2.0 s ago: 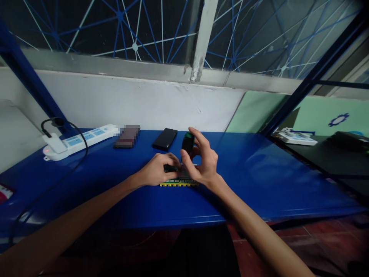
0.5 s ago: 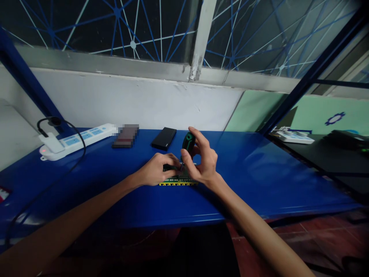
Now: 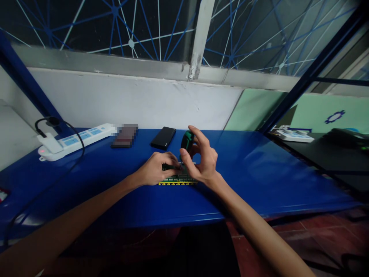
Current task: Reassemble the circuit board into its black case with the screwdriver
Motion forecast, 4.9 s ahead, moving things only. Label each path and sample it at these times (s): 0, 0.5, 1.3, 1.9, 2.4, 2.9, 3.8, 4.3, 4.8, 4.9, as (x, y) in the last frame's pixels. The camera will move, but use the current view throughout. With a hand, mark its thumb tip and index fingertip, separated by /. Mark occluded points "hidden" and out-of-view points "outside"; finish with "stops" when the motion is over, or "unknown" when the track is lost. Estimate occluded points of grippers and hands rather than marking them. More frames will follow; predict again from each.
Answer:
left hand: (182, 172)/(183, 171) (183, 172)/(183, 171) (182, 173)/(183, 171) (183, 172)/(184, 170) (183, 171)/(185, 172) (181, 172)/(185, 171) (179, 166)/(183, 162) (153, 154)/(157, 154) (154, 157)/(156, 158) (154, 157)/(157, 157)
right hand: (183, 152)/(190, 127) (183, 153)/(190, 127) (183, 151)/(192, 127) (182, 151)/(190, 128) (185, 152)/(189, 127) (183, 150)/(189, 128) (184, 148)/(194, 126) (186, 140)/(194, 128) (176, 149)/(183, 141) (176, 149)/(182, 141)

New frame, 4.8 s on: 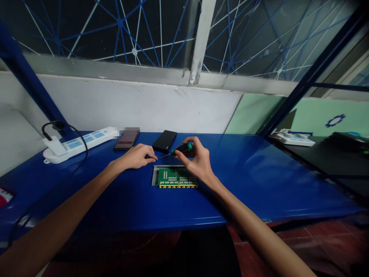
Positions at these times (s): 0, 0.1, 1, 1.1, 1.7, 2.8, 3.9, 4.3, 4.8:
green and black screwdriver: (181, 149) (181, 149) (181, 150) (181, 150) (181, 149) (184, 146) (184, 146) (186, 146) (190, 135)
left hand: (155, 160)/(157, 161) (155, 160)/(158, 160) (155, 160)/(157, 161) (155, 160)/(157, 160) (155, 159)/(158, 159) (159, 157)/(159, 157) (160, 156)/(158, 157) (160, 155)/(159, 156) (165, 152)/(169, 153)
right hand: (177, 152)/(184, 144) (177, 153)/(183, 145) (176, 154)/(181, 145) (176, 154)/(181, 145) (177, 153)/(183, 145) (180, 149)/(188, 143) (181, 149)/(188, 142) (182, 148)/(189, 141) (185, 133)/(196, 122)

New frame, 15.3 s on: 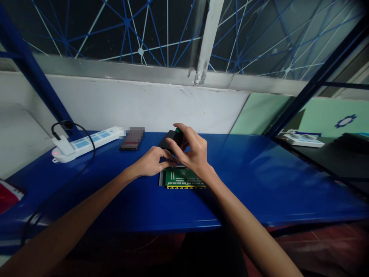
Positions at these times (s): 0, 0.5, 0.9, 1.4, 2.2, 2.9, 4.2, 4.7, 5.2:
green and black screwdriver: (178, 138) (177, 137) (216, 128) (213, 156) (216, 154) (221, 151) stops
green circuit board in black tray with yellow ports: (183, 178) (183, 178) (183, 176) (185, 177) (195, 134) (213, 130) (183, 151) stops
black case cover: (166, 141) (166, 141) (166, 141) (166, 141) (173, 139) (175, 138) (175, 148) stops
left hand: (176, 164)/(179, 166) (176, 163)/(178, 164) (181, 185)/(185, 164) (185, 189)/(188, 170) (188, 124)/(195, 131) (182, 141)/(175, 138) (172, 143)/(180, 140) (172, 142)/(183, 143) (176, 144)/(178, 142)
right hand: (172, 141)/(173, 126) (169, 142)/(171, 128) (215, 121)/(223, 111) (206, 148)/(211, 147) (202, 135)/(203, 148) (217, 128)/(220, 144) (188, 147)/(196, 160) stops

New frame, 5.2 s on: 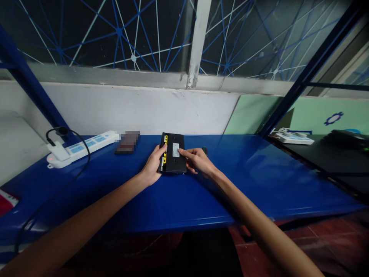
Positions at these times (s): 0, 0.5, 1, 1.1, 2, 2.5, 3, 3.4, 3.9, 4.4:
left hand: (169, 146)/(171, 144) (171, 147)/(171, 144) (169, 146)/(173, 143) (169, 145)/(173, 143) (169, 144)/(172, 142) (170, 144)/(170, 141) (167, 144)/(173, 142) (167, 145)/(173, 141) (171, 146)/(174, 140) (176, 152)/(174, 144)

